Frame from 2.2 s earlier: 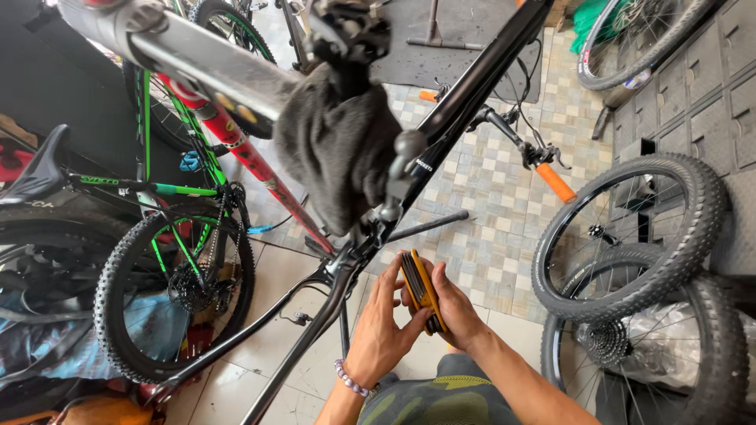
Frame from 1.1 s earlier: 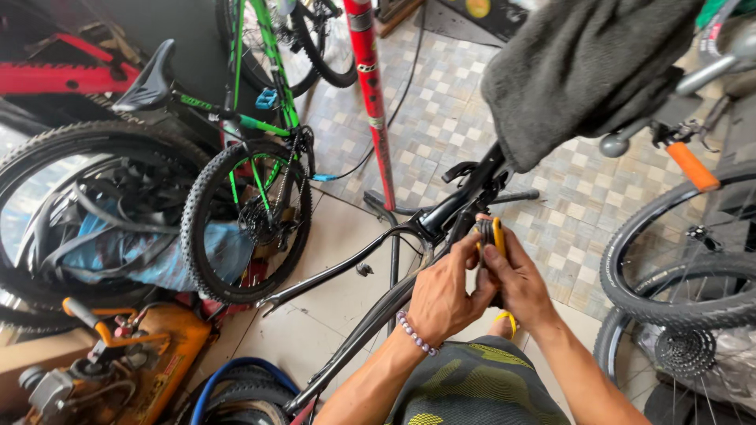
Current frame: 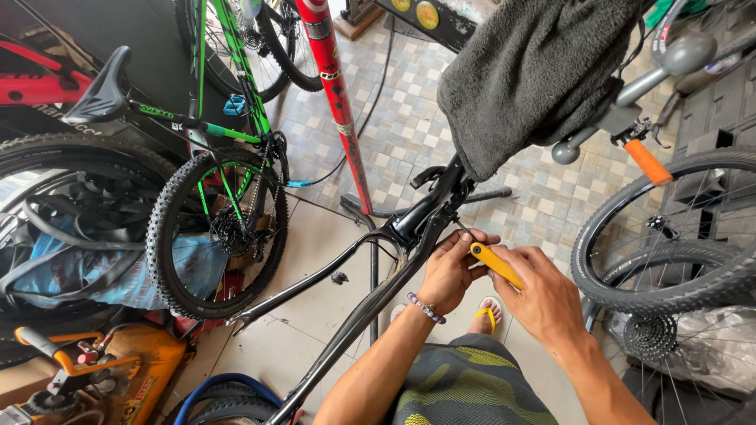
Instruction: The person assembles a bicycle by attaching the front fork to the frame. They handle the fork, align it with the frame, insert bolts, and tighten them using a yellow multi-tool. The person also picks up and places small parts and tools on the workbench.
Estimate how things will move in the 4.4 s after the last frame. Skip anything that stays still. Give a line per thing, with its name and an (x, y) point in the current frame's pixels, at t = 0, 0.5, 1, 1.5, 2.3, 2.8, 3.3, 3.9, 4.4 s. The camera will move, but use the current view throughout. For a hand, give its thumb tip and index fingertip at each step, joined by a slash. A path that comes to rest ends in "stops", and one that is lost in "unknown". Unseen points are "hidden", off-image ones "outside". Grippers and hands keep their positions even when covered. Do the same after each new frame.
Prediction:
yellow folding hex multi-tool: (497, 266) (511, 279) (510, 268) (505, 290) (504, 264) (508, 266) (517, 277) (503, 270) (505, 270)
left hand: (466, 235)/(481, 239) (502, 283)/(507, 257) (501, 287)/(502, 239) (496, 276)/(495, 257) (465, 233)/(481, 238) (466, 233)/(486, 235) (490, 255)/(493, 237) (476, 247)/(467, 245) (464, 258)/(443, 240)
right hand: (496, 278)/(496, 247) (538, 258)/(501, 261) (506, 263)/(499, 252) (502, 282)/(487, 268) (497, 271)/(501, 250) (502, 277)/(505, 246) (506, 252)/(493, 268) (501, 291)/(506, 253) (499, 281)/(500, 250)

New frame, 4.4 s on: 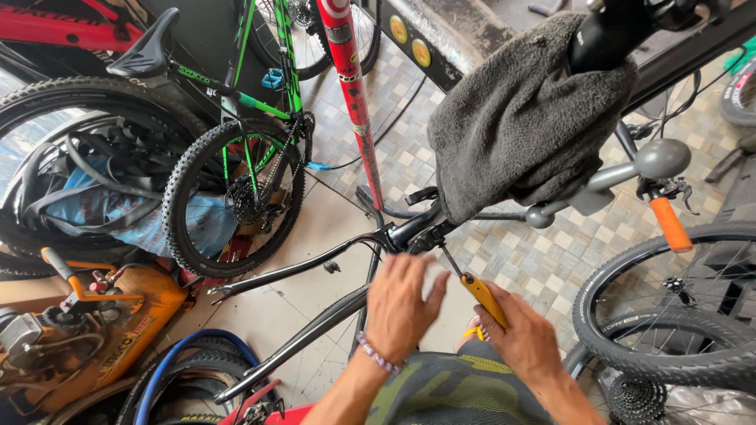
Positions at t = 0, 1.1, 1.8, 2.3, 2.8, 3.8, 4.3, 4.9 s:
yellow folding hex multi-tool: (484, 300) (468, 312) (489, 309) (492, 281) (494, 288) (508, 303) hidden hidden
black bicycle frame with forked stays: (366, 293) (354, 294) (358, 301) (353, 306) (355, 306) (353, 305) (376, 327) (380, 325)
left hand: (444, 280)/(428, 257) (436, 241)/(416, 222) (449, 241)/(429, 232) (453, 245)/(431, 237) (449, 246)/(431, 229) (456, 244)/(437, 225) (476, 276)/(467, 251) (477, 271)/(469, 251)
right hand: (476, 309)/(485, 279) (479, 292)/(442, 304) (459, 299)/(469, 268) (482, 283)/(461, 287) (462, 301)/(471, 281) (505, 265)/(471, 274) (545, 259)/(507, 257) (534, 274)/(503, 272)

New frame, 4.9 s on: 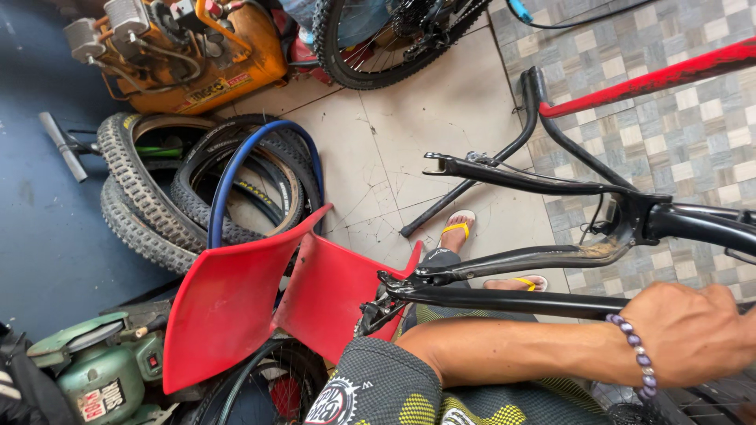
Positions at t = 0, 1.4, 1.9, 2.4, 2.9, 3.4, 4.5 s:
yellow folding hex multi-tool: hidden (749, 340) (695, 358) (747, 328) (751, 339) (717, 304) outside
black bicycle frame with forked stays: (567, 306) (565, 249) (559, 250) (562, 248) (566, 247) (566, 244) (558, 250)
left hand: (736, 337)/(743, 307) (696, 282)/(717, 238) (693, 281)/(721, 236) (701, 282)/(724, 239) (710, 282)/(734, 238) (709, 280)/(733, 235) (703, 283)/(722, 238)
right hand: outside (730, 347)/outside (730, 338)/(689, 305) (727, 317)/(718, 316) (718, 327)/outside (690, 279)/(693, 295) (750, 308)/outside

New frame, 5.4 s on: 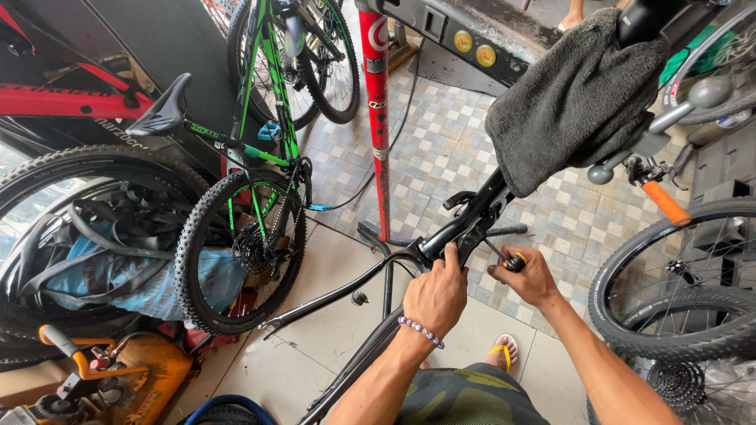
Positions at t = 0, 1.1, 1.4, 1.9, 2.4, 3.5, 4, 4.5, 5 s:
yellow folding hex multi-tool: (514, 262) (532, 283) (541, 280) (547, 285) (544, 292) (538, 301) (535, 301) (531, 299) (529, 294)
black bicycle frame with forked stays: (391, 323) (420, 302) (422, 303) (424, 303) (422, 301) (418, 306) stops
left hand: (466, 271)/(447, 243) (387, 356)/(365, 358) (388, 357)/(362, 361) (390, 357)/(365, 366) (392, 355)/(366, 364) (391, 354)/(366, 363) stops
right hand: (490, 270)/(509, 277) (509, 290)/(532, 295) (516, 283)/(537, 291) (520, 284)/(539, 294) (517, 292)/(535, 301) (511, 300)/(527, 309) (509, 301)/(525, 310) (506, 299)/(519, 308) (500, 294)/(514, 303)

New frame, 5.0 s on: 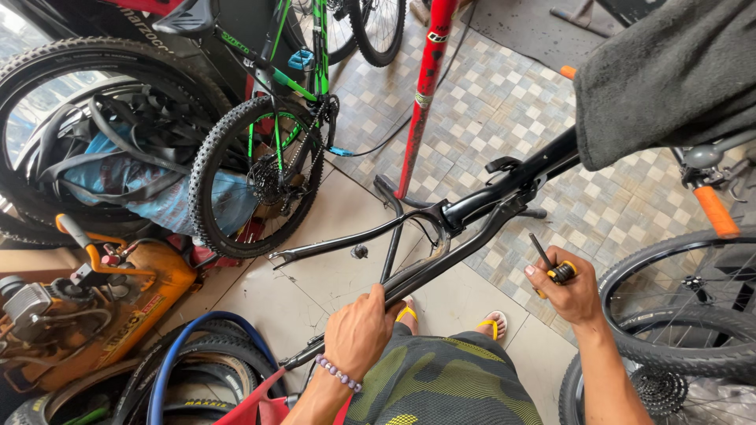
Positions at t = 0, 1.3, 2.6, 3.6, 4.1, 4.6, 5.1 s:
yellow folding hex multi-tool: (560, 273) (534, 276) outside hidden outside hidden hidden
black bicycle frame with forked stays: (446, 262) (451, 257) outside hidden hidden hidden hidden
left hand: (403, 303)/(375, 308) (412, 302)/(387, 308) (673, 423)/(671, 415) outside outside outside outside
right hand: (529, 268)/(541, 279) (531, 269)/(540, 281) outside outside outside outside outside

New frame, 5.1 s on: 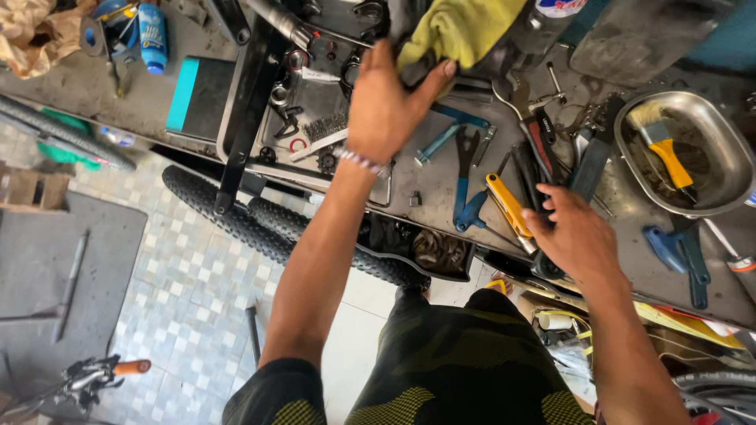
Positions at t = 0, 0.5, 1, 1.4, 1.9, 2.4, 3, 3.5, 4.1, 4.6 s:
grey and yellow cloth: (463, 29) (444, 110) (444, 110) (453, 130) (520, 136) (485, 145) (504, 82) (533, 21) (529, 126) (450, 158)
dirty black and yellow rag: (413, 53) (415, 138) stops
left hand: (446, 71)/(395, 59) (402, 203)/(387, 215) (384, 256)/(373, 245) (424, 227)/(407, 213) (447, 217)/(434, 203) (483, 141)/(474, 142) (419, 30)/(404, 16) outside (485, 170)/(461, 125) (464, 151)/(471, 148)
right hand: (529, 216)/(544, 188) (540, 221)/(550, 194) (511, 196)/(516, 170) (449, 146)/(448, 140) (541, 103)/(550, 109) (532, 160)/(512, 132) (584, 97)/(577, 81) outside (613, 77)/(603, 79) (471, 171)/(464, 122)

